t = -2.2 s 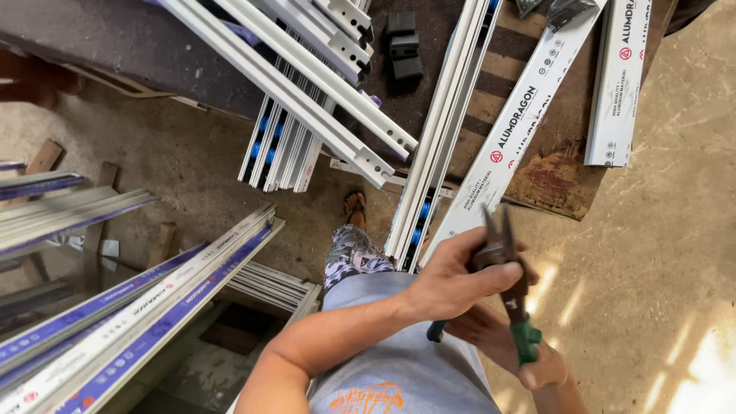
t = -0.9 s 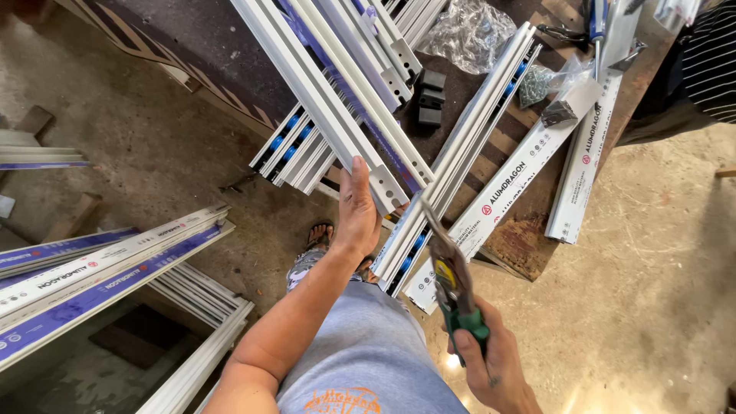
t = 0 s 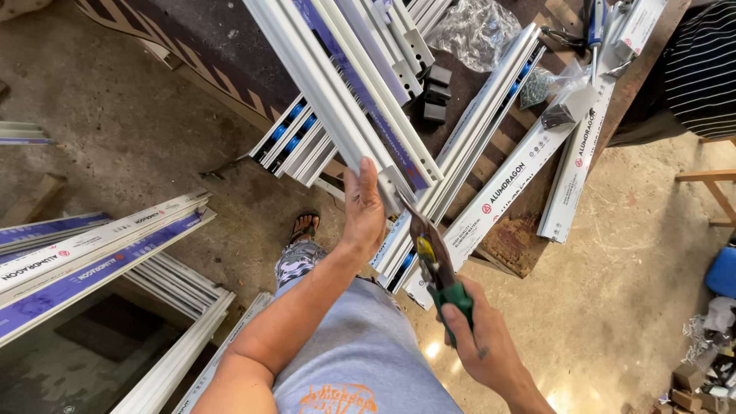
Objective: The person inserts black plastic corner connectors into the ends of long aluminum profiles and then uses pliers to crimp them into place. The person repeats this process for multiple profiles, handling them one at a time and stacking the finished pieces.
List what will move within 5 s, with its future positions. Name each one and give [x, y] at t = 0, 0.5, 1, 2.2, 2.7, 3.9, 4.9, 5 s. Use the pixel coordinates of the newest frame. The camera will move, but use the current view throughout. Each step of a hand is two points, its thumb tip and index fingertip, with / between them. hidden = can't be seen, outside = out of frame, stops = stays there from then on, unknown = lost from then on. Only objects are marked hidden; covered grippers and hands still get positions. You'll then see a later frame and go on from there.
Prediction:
green-handled tin snips: [437, 265] [444, 279] [494, 291] [433, 257] [439, 268] [510, 278] [478, 278] [481, 280]
long white aluminum profile: [328, 101] [326, 103] [331, 100] [332, 96] [329, 90] [323, 82] [296, 36] [296, 36]
long aluminum profile with peeling purple film: [370, 92] [370, 92] [370, 92] [370, 92] [370, 92] [370, 92] [335, 7] [333, 6]
left hand: [366, 172]/[356, 158] [363, 173]/[363, 159] [362, 169]/[359, 153] [364, 169]/[358, 160] [361, 166]/[357, 150] [353, 161]/[375, 160] [422, 131]/[370, 96] [419, 131]/[383, 95]
right hand: [458, 317]/[459, 288] [464, 320]/[462, 289] [482, 324]/[484, 290] [454, 312]/[455, 287] [459, 329]/[462, 299] [513, 334]/[499, 304] [474, 316]/[471, 293] [476, 319]/[472, 297]

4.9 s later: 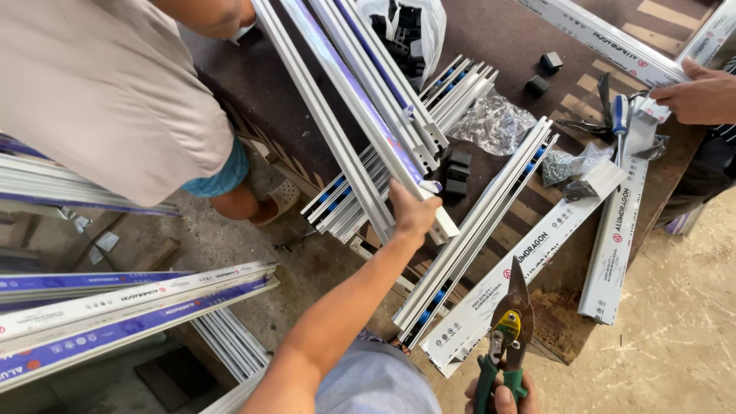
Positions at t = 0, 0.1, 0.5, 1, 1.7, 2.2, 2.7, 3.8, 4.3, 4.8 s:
green-handled tin snips: [507, 339] [511, 341] [499, 349] [479, 310] [516, 327] [510, 317] [474, 290] [500, 329] [463, 307] [465, 323]
long aluminum profile with peeling purple film: [368, 117] [365, 117] [379, 143] [378, 152] [382, 154] [382, 155] [376, 152] [372, 153] [366, 146] [362, 139]
left hand: [439, 199]/[398, 175] [434, 198]/[406, 173] [386, 175]/[420, 174] [379, 174]/[413, 186] [382, 171]/[412, 169] [382, 170]/[407, 168] [379, 175]/[414, 176] [375, 174]/[404, 191] [384, 172]/[406, 184] [388, 170]/[406, 183]
right hand: [503, 378]/[503, 357] [506, 382]/[506, 362] [506, 400]/[504, 370] [498, 354]/[500, 329] [505, 348]/[510, 322] [506, 350]/[515, 325] [491, 340]/[502, 306] [494, 361]/[503, 332] [482, 358]/[483, 338] [479, 366]/[478, 348]

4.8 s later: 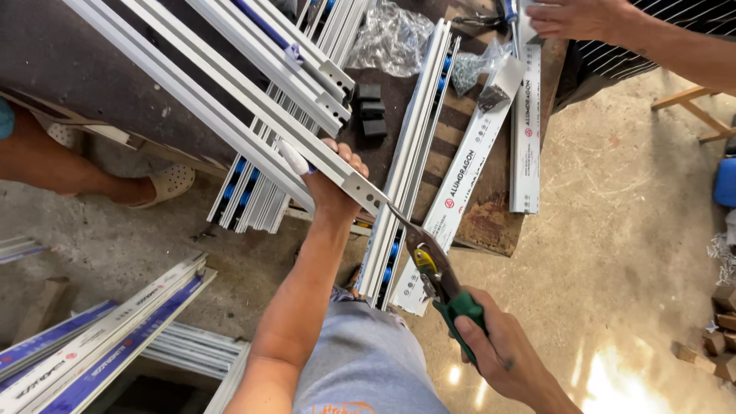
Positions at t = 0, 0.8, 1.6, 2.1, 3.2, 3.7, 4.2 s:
green-handled tin snips: [436, 276] [422, 282] [439, 290] [468, 284] [490, 219] stops
long aluminum profile with peeling purple film: [259, 103] [259, 99] [257, 90] [251, 90] [235, 85] [227, 39] [216, 28]
left hand: [305, 134]/[332, 145] [303, 137]/[332, 146] [309, 132]/[334, 145] [277, 137]/[327, 139] [290, 140]/[313, 149] [318, 153]/[327, 144] [260, 163]/[262, 139]
right hand: [461, 318]/[454, 295] [447, 330]/[443, 304] [454, 335]/[450, 306] [475, 322]/[474, 297] [403, 238]/[412, 212] [367, 205]/[378, 183] [401, 152]/[408, 130]

